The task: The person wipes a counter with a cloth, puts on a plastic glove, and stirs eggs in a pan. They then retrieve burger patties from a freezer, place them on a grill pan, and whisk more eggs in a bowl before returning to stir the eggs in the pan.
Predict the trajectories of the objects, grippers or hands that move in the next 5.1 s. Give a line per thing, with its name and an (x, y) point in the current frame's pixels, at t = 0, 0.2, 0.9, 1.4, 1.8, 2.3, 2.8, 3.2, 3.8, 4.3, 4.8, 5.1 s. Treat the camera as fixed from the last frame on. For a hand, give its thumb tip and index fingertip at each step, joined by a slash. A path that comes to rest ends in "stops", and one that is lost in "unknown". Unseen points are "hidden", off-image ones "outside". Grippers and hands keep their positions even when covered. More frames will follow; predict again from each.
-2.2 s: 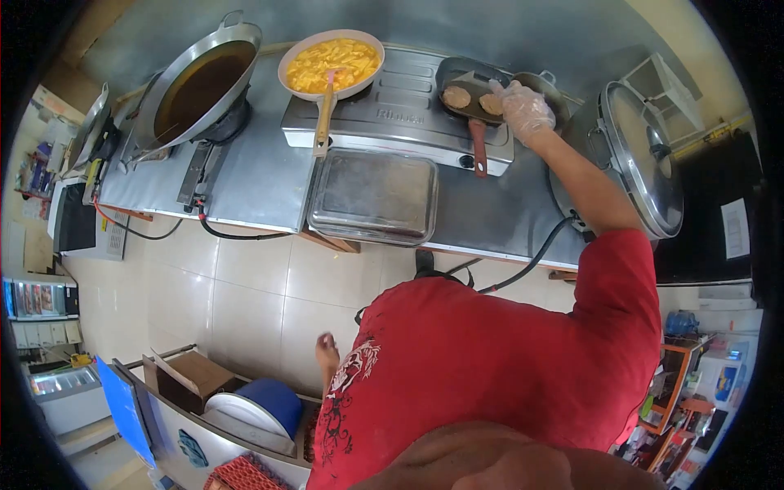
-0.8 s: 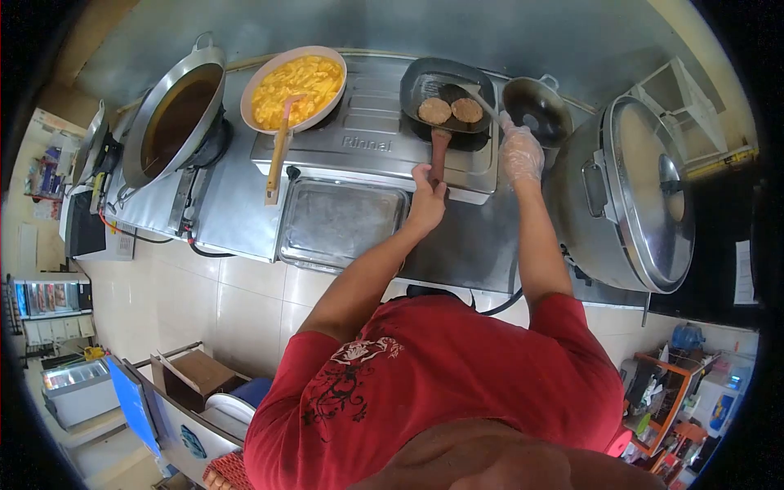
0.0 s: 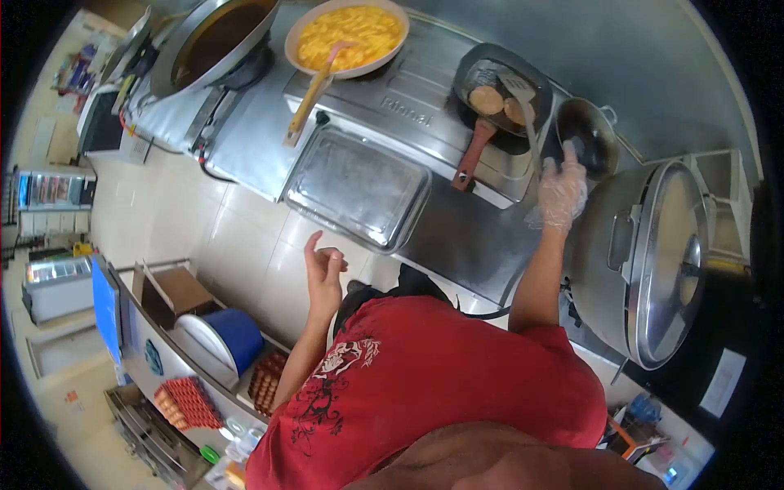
black grill pan with brown handle: (501, 89) (501, 89) (501, 89) (496, 111) (472, 130) (472, 130) hidden hidden hidden hidden hidden hidden
left hand: (339, 253)/(322, 232) (313, 295)/(308, 279) (278, 444)/(279, 440) (262, 428)/(264, 424) (263, 395)/(265, 391) (294, 382)/(285, 376) (334, 476)/(339, 474) outside (436, 481)/(442, 476) outside outside outside/(249, 489)
right hand: (551, 163)/(567, 146) (476, 173)/(476, 153) (402, 231)/(401, 225) (457, 174)/(456, 175) (462, 185)/(455, 193) (228, 348)/(219, 336) outside/(265, 480) outside outside outside outside/(216, 485) (209, 476)/(210, 469)

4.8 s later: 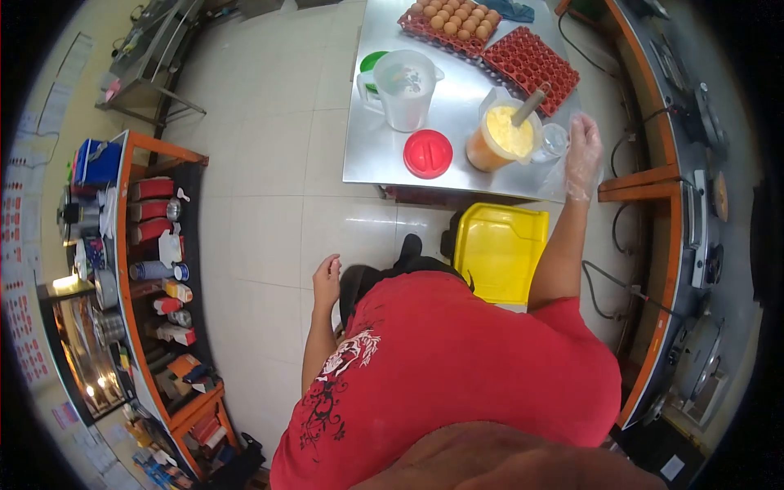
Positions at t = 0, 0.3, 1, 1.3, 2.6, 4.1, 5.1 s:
metal whisk: (527, 109) (520, 111) (541, 82) (551, 82) (434, 58) stops
clear empty plastic pitcher: (404, 89) (404, 89) (425, 83) (443, 86) (436, 79) (421, 63) (421, 63)
red pitcher lid: (428, 153) (428, 153) (428, 153) (428, 153) (428, 153) (451, 149) (511, 115)
left hand: (334, 259)/(336, 255) (301, 179)/(304, 176) (397, 94)/(392, 90) (416, 92)/(412, 92) (404, 77)/(401, 79) (459, 129)/(468, 119) (354, 75)/(385, 87)
right hand: (575, 119)/(572, 116) (524, 88)/(533, 95) (595, 60)/(587, 78) (617, 65)/(606, 89) (514, 30)/(518, 33) (520, 184)/(528, 161) (485, 116)/(531, 96)

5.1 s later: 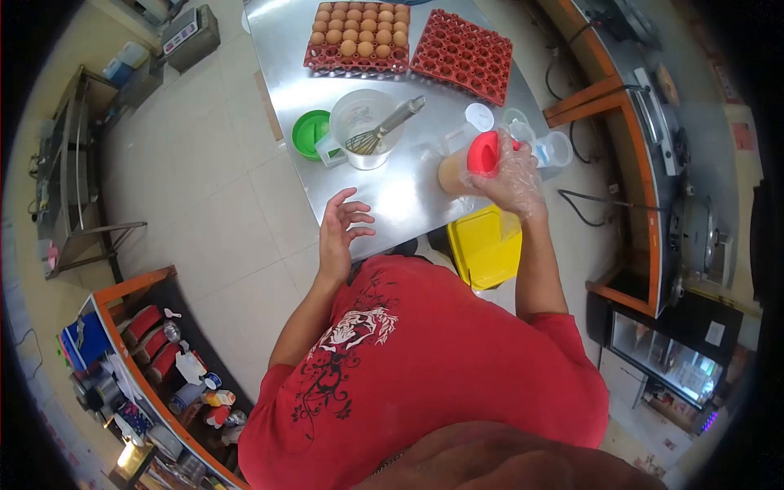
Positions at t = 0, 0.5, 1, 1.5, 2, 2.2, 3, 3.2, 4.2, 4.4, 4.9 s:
clear empty plastic pitcher: (365, 127) (365, 127) (365, 127) (365, 127) (365, 127) (365, 127) (365, 127) (366, 124) (469, 170) (462, 176) (462, 176)
plastic pitcher of beaten eggs: (466, 171) (464, 169) (455, 163) (434, 100) (433, 90) stops
red pitcher lid: (488, 154) (488, 153) (469, 145) (437, 66) (445, 67) stops
red tray filled with eggs: (359, 36) (359, 36) (359, 36) (359, 36) (359, 36) (359, 36) (354, 50) (344, 51) stops
left hand: (327, 210)/(355, 190) (369, 212)/(392, 205) (438, 227)/(443, 220) (363, 226)/(368, 216) (261, 107)/(265, 102) (297, 63)/(285, 56) (306, 86)/(304, 84) (318, 125)/(327, 130) (428, 182)/(426, 173) (398, 188)/(399, 179) (412, 200)/(415, 196)
right hand: (472, 180)/(506, 131) (462, 179)/(495, 128) (470, 176)/(473, 114) (435, 90)/(437, 45) (440, 172)/(452, 158) (421, 205)/(431, 189) (489, 209)/(498, 197) (525, 209)/(531, 200) (518, 246)/(514, 235) (527, 222)/(517, 217) (558, 180)/(519, 176)

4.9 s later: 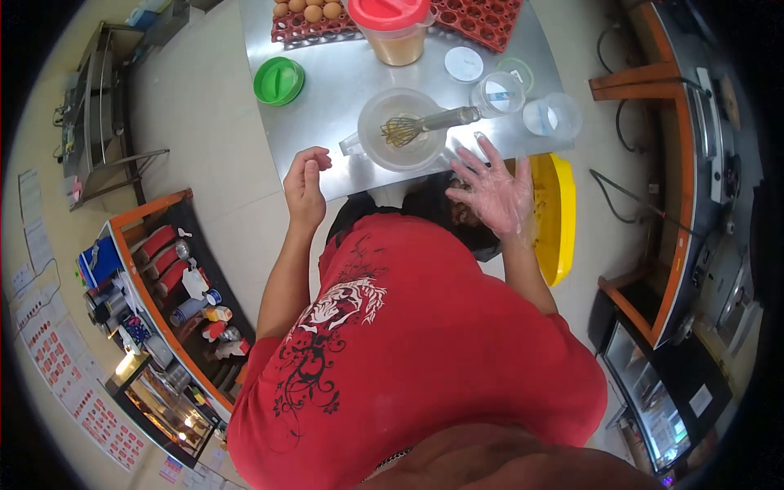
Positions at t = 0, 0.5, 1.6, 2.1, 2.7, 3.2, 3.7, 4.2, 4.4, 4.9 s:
left hand: (310, 158)/(325, 152) (279, 179)/(301, 158) (547, 369)/(534, 359) (600, 379)/(593, 373) (685, 292)/(679, 288) (705, 236)/(700, 240) (715, 183)/(714, 186) (721, 153)/(719, 155) stops
right hand: (530, 155)/(477, 140) (570, 251)/(565, 210) (538, 414)/(529, 370) (585, 422)/(580, 395) (670, 343)/(668, 322) (716, 263)/(712, 246) (732, 206)/(726, 188) (734, 188)/(732, 168) stops

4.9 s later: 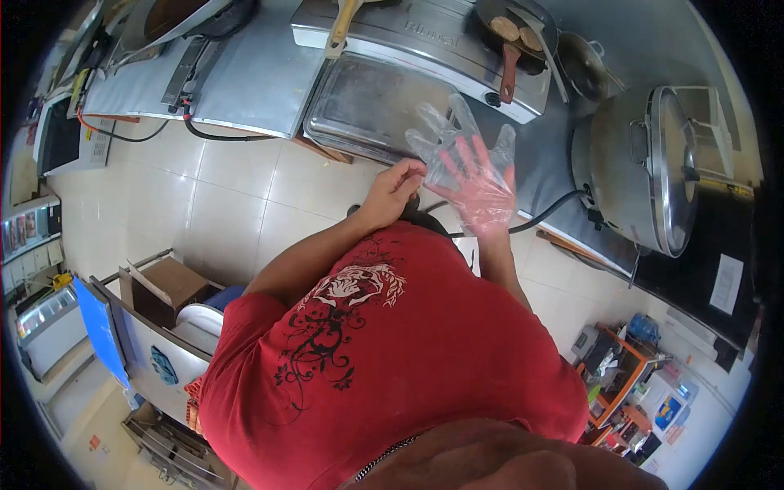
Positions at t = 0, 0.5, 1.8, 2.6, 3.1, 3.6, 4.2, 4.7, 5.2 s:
pink spatula with wooden handle: (344, 18) (344, 18) (344, 18) (344, 18) (344, 18) outside outside outside outside
left hand: (419, 178)/(425, 175) (458, 170)/(465, 165) (469, 105)/(461, 122) (435, 119)/(433, 107) (325, 96)/(324, 87) (282, 67)/(283, 54) (353, 42)/(359, 33) stops
right hand: (514, 164)/(473, 137) (542, 145)/(503, 119) (530, 189)/(497, 175) (528, 161)/(533, 156) (496, 98)/(502, 90) (358, 8)/outside outside outside outside

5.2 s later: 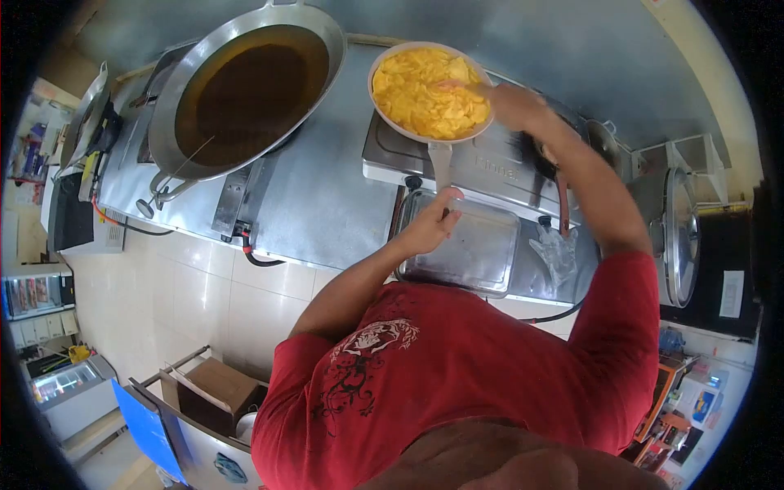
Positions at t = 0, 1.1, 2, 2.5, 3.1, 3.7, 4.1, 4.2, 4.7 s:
pink spatula with wooden handle: (473, 88) (463, 93) (421, 112) (444, 85) (492, 67) (480, 106) (469, 102) (465, 112) (463, 45)
left hand: (459, 215)/(460, 199) (459, 213)/(460, 194) (460, 219)/(457, 204) (455, 220)/(452, 203) (457, 222)/(457, 204) (455, 225)/(455, 205) (455, 222)/(454, 205) (456, 221)/(454, 203) (452, 219)/(432, 178)
right hand: (500, 104)/(471, 87) (491, 110)/(470, 93) (451, 131)/(441, 119) (458, 97)/(453, 87) (523, 89)/(522, 86) (485, 113)/(497, 127) (493, 132)/(487, 110) (499, 148)/(490, 119) (504, 60)/(488, 42)

